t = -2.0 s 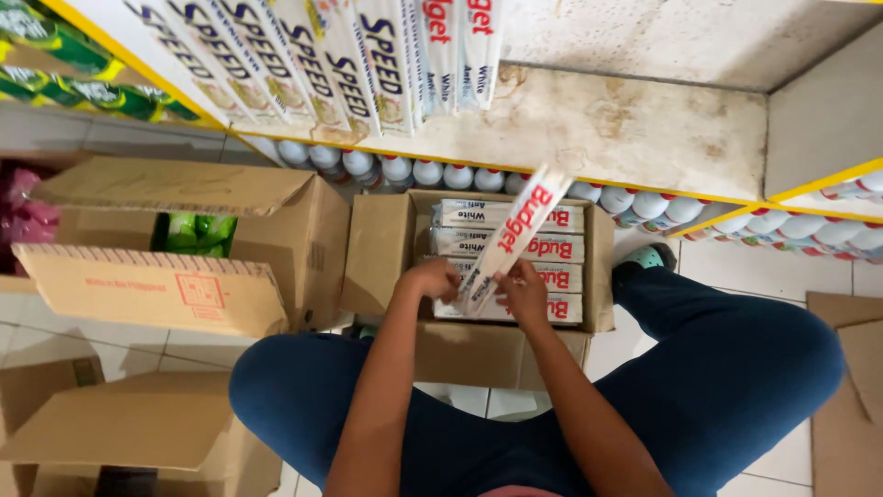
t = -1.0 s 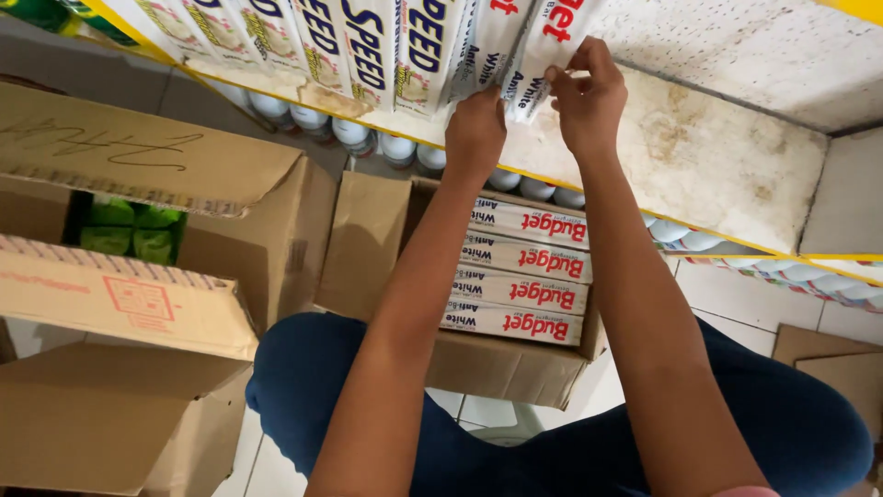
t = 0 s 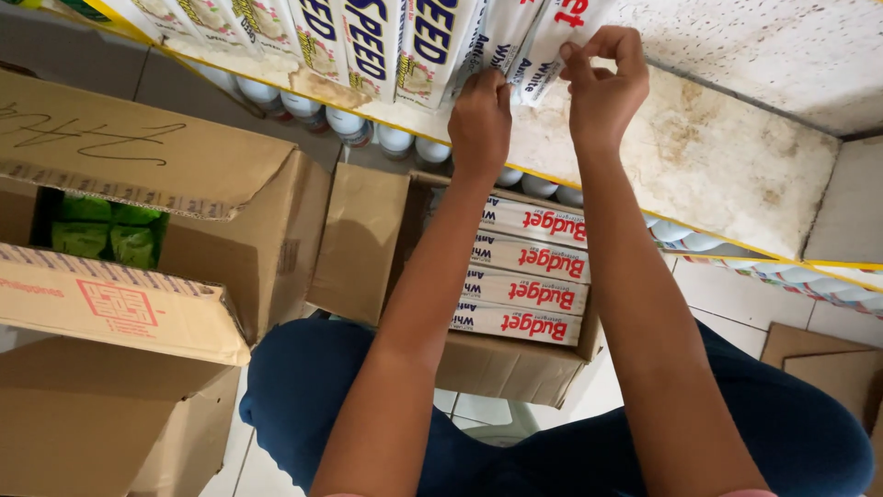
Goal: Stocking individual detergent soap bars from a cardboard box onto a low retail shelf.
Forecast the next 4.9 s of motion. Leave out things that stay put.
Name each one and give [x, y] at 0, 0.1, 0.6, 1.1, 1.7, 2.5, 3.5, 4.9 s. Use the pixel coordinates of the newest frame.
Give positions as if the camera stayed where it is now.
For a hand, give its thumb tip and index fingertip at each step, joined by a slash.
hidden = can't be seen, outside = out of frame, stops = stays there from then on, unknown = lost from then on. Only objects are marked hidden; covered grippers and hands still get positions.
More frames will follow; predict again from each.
white Budget detergent bar: [560, 28] [558, 30] [562, 23] outside stops
white Budget detergent bar: [513, 323] [513, 323] [513, 323] [513, 323] [506, 298] [514, 312] [553, 221] outside
left hand: [508, 86]/[500, 85] [507, 84]/[498, 84] [509, 83]/[497, 83] [510, 151]/[493, 153] [437, 287]/[433, 281] [457, 296]/[446, 289] [432, 297]/[432, 280] [462, 95]/[445, 73]
right hand: [568, 45]/[590, 48] [565, 43]/[588, 49] [568, 44]/[591, 43] [586, 107]/[620, 79] [496, 319]/[490, 310] [504, 330]/[495, 328] [516, 292]/[531, 273] [505, 39]/[520, 9]

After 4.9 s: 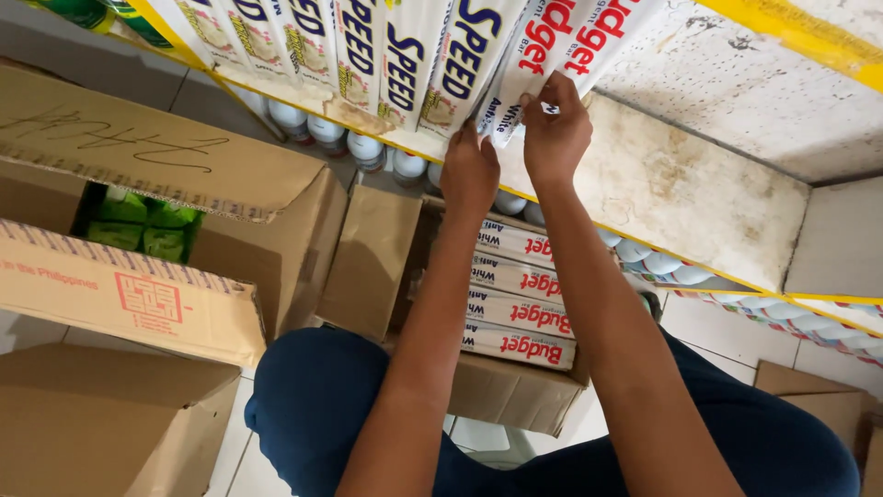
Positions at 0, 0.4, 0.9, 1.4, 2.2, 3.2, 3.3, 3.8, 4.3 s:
white Budget detergent bar: [538, 52] [539, 46] [531, 42] [530, 48] [514, 20] stops
white Budget detergent bar: [513, 312] [513, 312] [513, 312] [513, 312] [513, 312] [526, 288] [523, 289] [511, 297] [499, 313]
left hand: [488, 139]/[474, 122] [494, 143]/[470, 116] [501, 147]/[477, 113] [501, 142]/[483, 109] [510, 215]/[504, 215] [470, 267]/[457, 252] [469, 271]/[453, 254] [457, 282]/[442, 268] [425, 323]/[425, 310]
right hand: [527, 99]/[541, 78] [526, 93]/[558, 74] [516, 89]/[605, 59] [518, 88]/[608, 59] [563, 231]/[563, 219] [510, 308]/[504, 296] [511, 309]/[504, 299] [506, 315]/[500, 313] [492, 341]/[501, 333]

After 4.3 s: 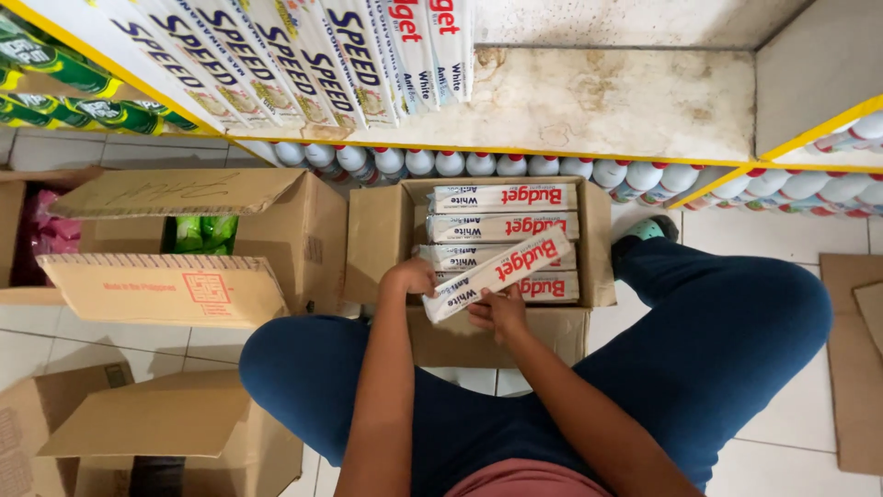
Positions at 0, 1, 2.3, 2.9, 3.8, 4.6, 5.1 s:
white Budget detergent bar: [498, 273] [462, 17] [437, 23] [440, 16] [449, 19] stops
left hand: [434, 295]/[434, 285] [437, 100]/[436, 90] [417, 80]/[412, 82] [414, 80]/[411, 78] [448, 229]/[448, 225] [444, 219]/[430, 204] [444, 240]/[438, 241]
right hand: [483, 289]/[493, 283] [460, 57]/[470, 34] [435, 26]/[450, 41] [439, 34]/[452, 39] [489, 248]/[488, 243] [491, 247]/[494, 239] [489, 256]/[488, 254]

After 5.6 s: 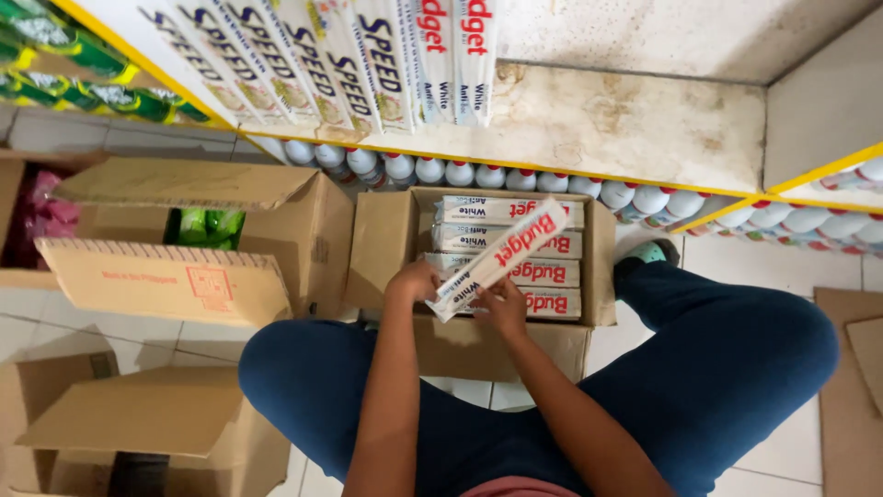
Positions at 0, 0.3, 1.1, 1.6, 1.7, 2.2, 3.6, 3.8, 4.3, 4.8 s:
white Budget detergent bar: [499, 258] [497, 183] [447, 37] [443, 37] [443, 36] [434, 38] [414, 49] stops
white Budget detergent bar: [531, 304] [531, 304] [531, 304] [531, 304] [531, 304] [531, 304] [531, 304] [500, 281] [503, 281] [493, 281]
left hand: [433, 301]/[436, 289] [441, 251]/[442, 241] [418, 113]/[414, 106] [411, 107]/[407, 104] [410, 105]/[407, 105] [407, 103]/[403, 107] [444, 255]/[443, 258] [435, 261]/[430, 259] [441, 258]/[430, 265] [433, 260]/[431, 260]
right hand: [479, 289]/[483, 286] [480, 229]/[487, 217] [436, 81]/[443, 70] [433, 78]/[440, 70] [433, 77]/[441, 71] [426, 70]/[435, 72] [487, 282]/[482, 281] [491, 284]/[483, 286] [490, 284]/[484, 285] [480, 289]/[483, 288]

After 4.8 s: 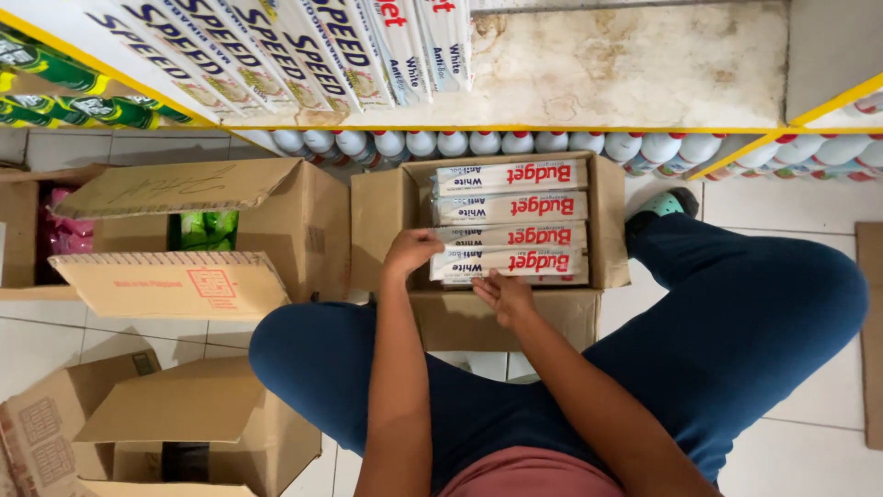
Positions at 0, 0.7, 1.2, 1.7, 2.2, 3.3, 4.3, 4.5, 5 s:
white Budget detergent bar: [505, 262] [500, 117] [457, 8] [447, 8] [444, 7] [445, 20] [431, 19] stops
left hand: [440, 246]/[438, 246] [444, 201]/[440, 187] [433, 92]/[430, 86] [416, 88]/[411, 83] [412, 82]/[405, 79] [403, 83]/[397, 82] [430, 229]/[431, 223] [434, 228]/[434, 224] [447, 223]/[436, 222]
right hand: [492, 271]/[495, 270] [488, 160]/[495, 146] [450, 38]/[449, 12] [437, 39]/[435, 11] [427, 33]/[437, 20] [434, 40]/[443, 28] [501, 250]/[497, 244] stops

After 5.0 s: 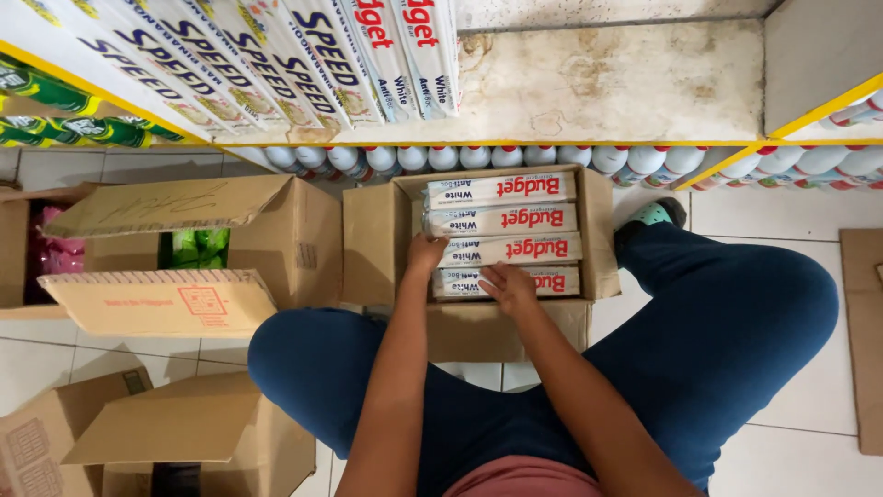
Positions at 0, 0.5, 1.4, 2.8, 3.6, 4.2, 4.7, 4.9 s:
white Budget detergent bar: [508, 250] [488, 272] [397, 23] [377, 27] [380, 43] [372, 47] stops
left hand: [447, 239]/[436, 238] [425, 282]/[424, 275] [386, 119]/[382, 109] [357, 90]/[348, 88] [358, 97]/[355, 98] [426, 203]/[428, 203] [432, 213]/[426, 210] [440, 213]/[431, 210]
right hand: [499, 263]/[496, 262] [477, 284]/[479, 282] [398, 78]/[402, 52] [370, 52]/[385, 56] [382, 67]/[391, 63] [494, 230]/[490, 227] stops

